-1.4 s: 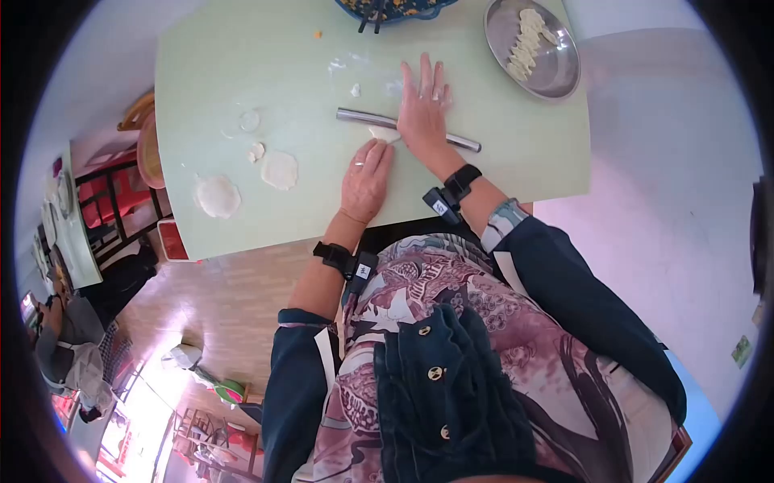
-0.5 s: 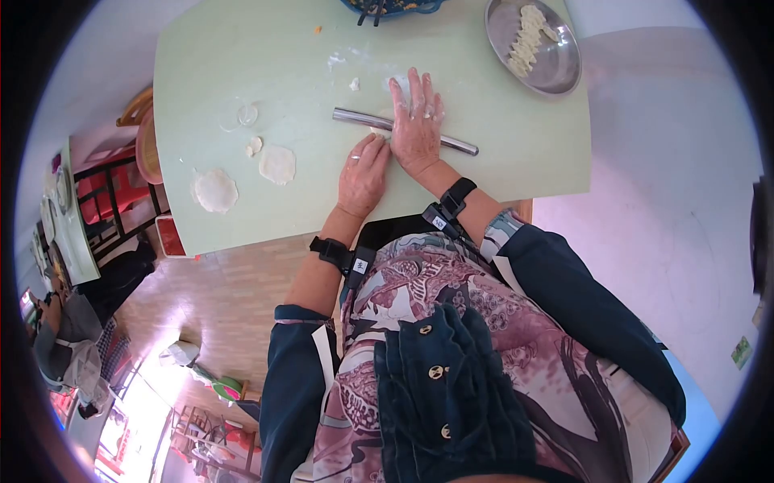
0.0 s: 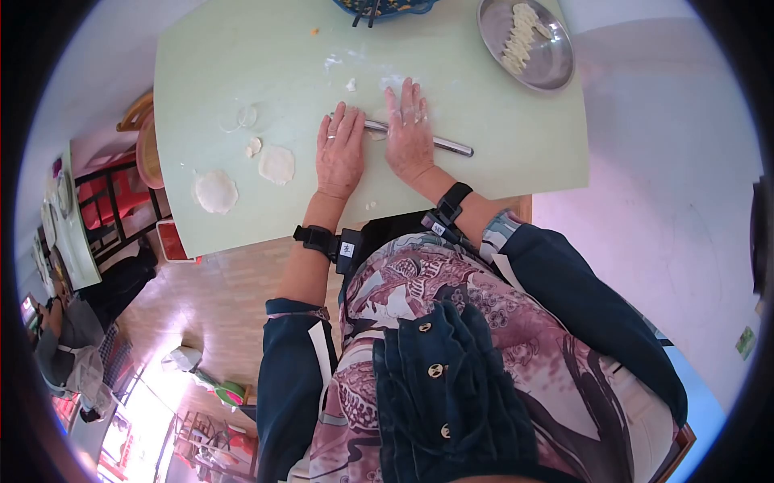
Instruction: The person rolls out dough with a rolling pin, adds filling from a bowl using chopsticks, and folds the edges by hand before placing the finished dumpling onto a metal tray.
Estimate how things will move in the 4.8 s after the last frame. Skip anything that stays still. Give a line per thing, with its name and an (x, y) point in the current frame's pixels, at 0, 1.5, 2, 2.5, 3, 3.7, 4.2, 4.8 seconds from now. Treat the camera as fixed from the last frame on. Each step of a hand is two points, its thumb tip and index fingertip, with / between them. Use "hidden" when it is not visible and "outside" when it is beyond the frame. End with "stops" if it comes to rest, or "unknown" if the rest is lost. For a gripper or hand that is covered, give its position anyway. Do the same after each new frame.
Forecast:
metal rolling pin: (402, 133) (387, 159) (422, 159) (387, 123) (391, 127) (401, 115) (396, 121) (393, 125)
round dough wrapper: (376, 129) (361, 123) (362, 116) (349, 115) (354, 117) (360, 121) (355, 117) (355, 117)
left hand: (354, 137)/(360, 114) (357, 115)/(354, 106) (356, 113)/(353, 107) (341, 142)/(340, 131) (358, 151)/(358, 129) (366, 156)/(366, 132) (351, 154)/(359, 134) (335, 143)/(337, 114)
right hand: (390, 124)/(392, 88) (383, 174)/(367, 154) (425, 168)/(409, 149) (389, 131)/(376, 114) (376, 107)/(369, 81) (389, 80)/(384, 51) (373, 97)/(372, 69) (370, 109)/(378, 79)

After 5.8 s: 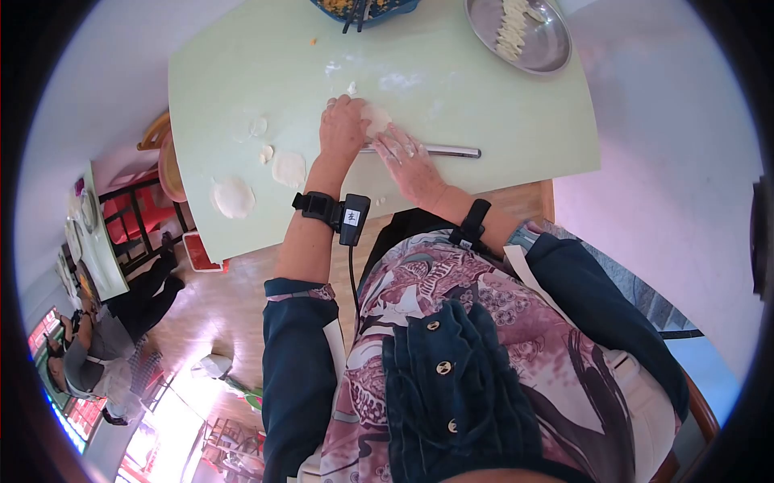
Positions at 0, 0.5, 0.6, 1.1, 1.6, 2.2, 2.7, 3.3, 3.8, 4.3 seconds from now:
metal rolling pin: (410, 149) (444, 145) (453, 135) (415, 126) (419, 121) (417, 127) (421, 102) (421, 107) (414, 116) (414, 123)
left hand: (364, 120)/(362, 103) (373, 115)/(367, 112) (367, 125)/(359, 122) (368, 148)/(371, 128) (367, 154)/(371, 131) (370, 153)/(370, 131) (361, 124)/(362, 109) (371, 121)/(363, 116) (364, 151)/(365, 130) (367, 149)/(367, 127)
right hand: (390, 166)/(381, 143) (437, 159)/(420, 138) (447, 147)/(432, 125) (393, 120)/(396, 113) (395, 100)/(389, 77) (386, 109)/(386, 79) (399, 61)/(401, 41) (415, 115)/(410, 96) (404, 124)/(400, 108) (382, 104)/(379, 76)

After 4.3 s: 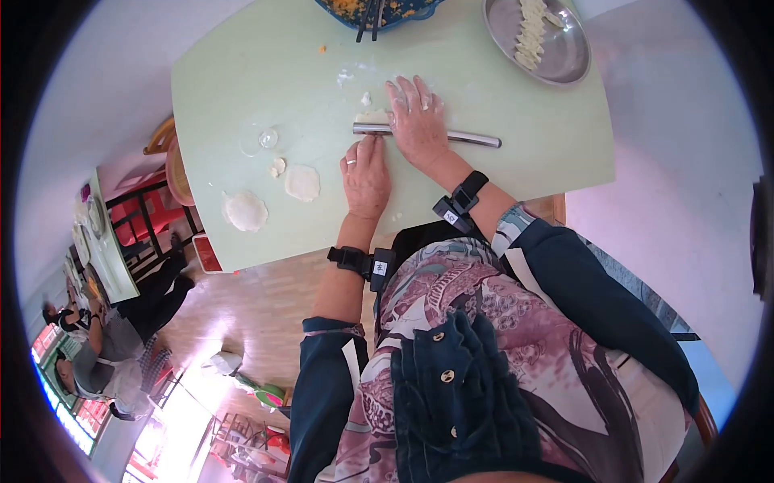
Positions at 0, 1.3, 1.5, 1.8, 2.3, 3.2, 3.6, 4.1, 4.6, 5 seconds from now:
metal rolling pin: (427, 134) (426, 113) (427, 107) (428, 109) (446, 102) (431, 117) (428, 126) (432, 118) (429, 128) (431, 138)
left hand: (378, 160)/(378, 138) (378, 163)/(379, 140) (380, 164)/(381, 140) (367, 136)/(359, 118) (375, 129)/(365, 127) (381, 157)/(380, 135) (381, 158)/(381, 136) (382, 158)/(385, 133) (368, 149)/(364, 124) (370, 153)/(370, 122)
right hand: (393, 114)/(390, 85) (394, 74)/(396, 50) (397, 62)/(398, 45) (406, 90)/(406, 71) (431, 107)/(427, 90) (402, 111)/(402, 94) (406, 111)/(398, 93) (403, 100)/(395, 85) (398, 119)/(389, 99) (398, 131)/(388, 117)

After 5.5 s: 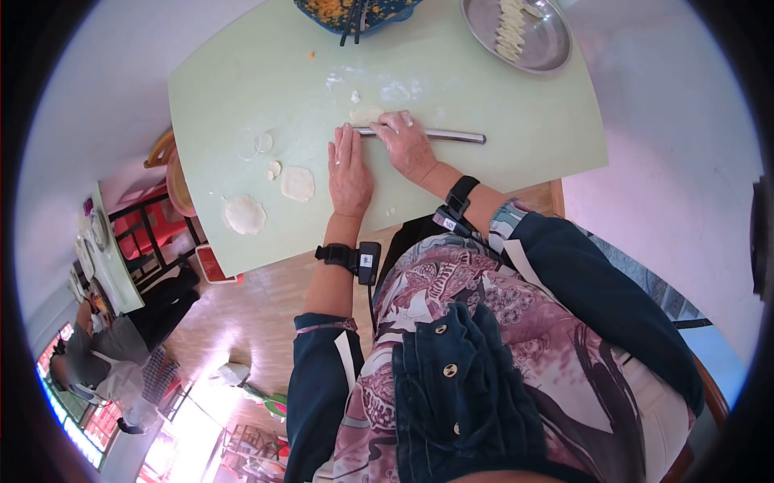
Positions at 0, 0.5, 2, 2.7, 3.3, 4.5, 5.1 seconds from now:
metal rolling pin: (412, 133) (412, 138) (501, 101) (518, 66) stops
round dough wrapper: (366, 121) (366, 121) (369, 128) (384, 157) (375, 157) (385, 124) (387, 125)
left hand: (356, 161)/(355, 130) (355, 171)/(354, 140) (356, 126)/(351, 118) (379, 154)/(373, 148) (364, 144)/(364, 144) (378, 119)/(375, 118) (375, 114)/(374, 112)
right hand: (382, 138)/(374, 127) (385, 150)/(374, 136) (477, 105)/(472, 82) (390, 143)/(391, 145) (379, 143)/(376, 141) (388, 119)/(387, 116) (392, 118)/(392, 118)

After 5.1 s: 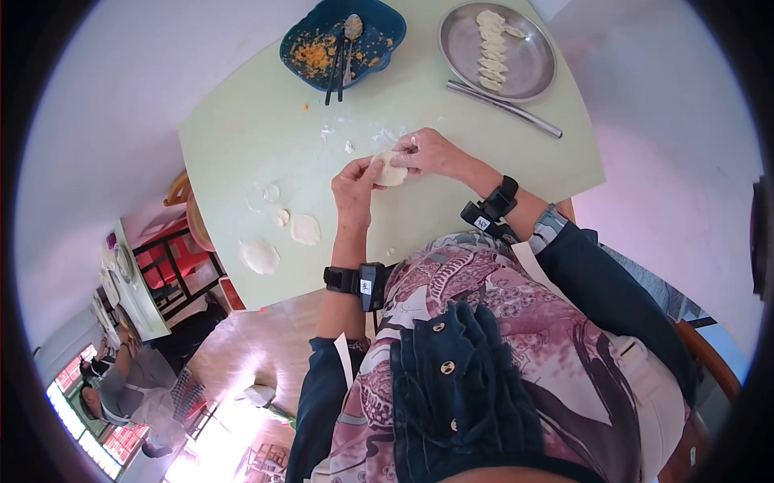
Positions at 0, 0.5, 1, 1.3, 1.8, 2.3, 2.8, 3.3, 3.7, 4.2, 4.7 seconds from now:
round dough wrapper: (389, 169) (384, 167) (369, 164) (343, 165) (328, 168) (314, 146) (314, 148) (313, 143) (297, 109) (293, 70) (294, 80)
pair of black chopsticks: (336, 64) (336, 64) (336, 64) (336, 64) (344, 72) (356, 38) (372, 26) (372, 29) (373, 26) (367, 25) (321, 59)
left hand: (378, 159)/(376, 156) (369, 164)/(370, 163) (352, 164)/(353, 159) (335, 161)/(347, 139) (326, 162)/(329, 150) (308, 140)/(317, 128) (309, 142)/(317, 131) (306, 136)/(315, 126) (269, 107)/(293, 94) (263, 70)/(289, 55) (266, 85)/(290, 66)
right hand: (394, 161)/(394, 160) (391, 154)/(390, 155) (376, 157)/(374, 153) (354, 160)/(352, 147) (350, 66)/(338, 67) (343, 40)/(339, 36) (358, 18)/(358, 25) (360, 18)/(358, 27) (363, 11)/(360, 21) (365, 6)/(358, 17) (309, 61)/(306, 55)

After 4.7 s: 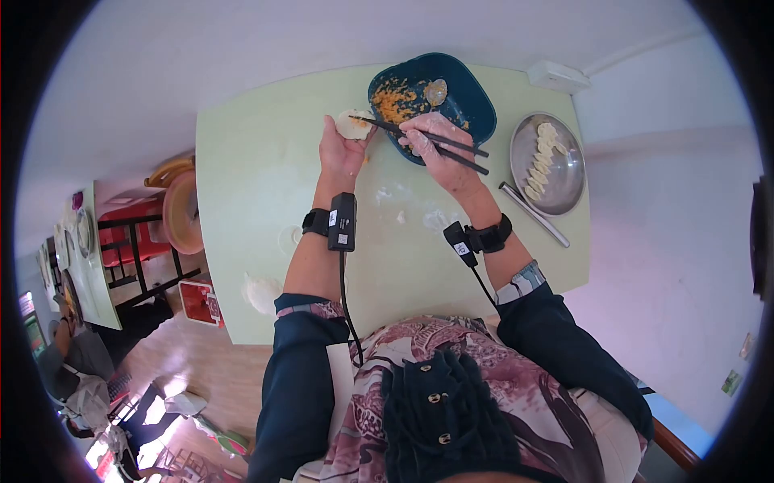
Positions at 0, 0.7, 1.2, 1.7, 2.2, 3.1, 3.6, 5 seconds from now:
round dough wrapper: (353, 124) (355, 123) (361, 113) (353, 124) (365, 171) (397, 225) (407, 220) (428, 214)
pair of black chopsticks: (420, 139) (440, 122) (431, 140) (433, 149) (435, 146) (441, 150) stops
left hand: (325, 117)/(354, 108) (328, 113)/(354, 106) (334, 103)/(356, 96) (326, 119)/(352, 110) (340, 155)/(375, 153) (380, 216)/(401, 211) (386, 205)/(419, 207) (424, 210)/(426, 204)
right hand: (410, 136)/(408, 129) (435, 107)/(428, 107) (429, 131)/(423, 126) (422, 143)/(424, 135) (440, 151)/(433, 139) (408, 225)/(411, 222) (412, 233)/(416, 223) (445, 219)/(445, 211)

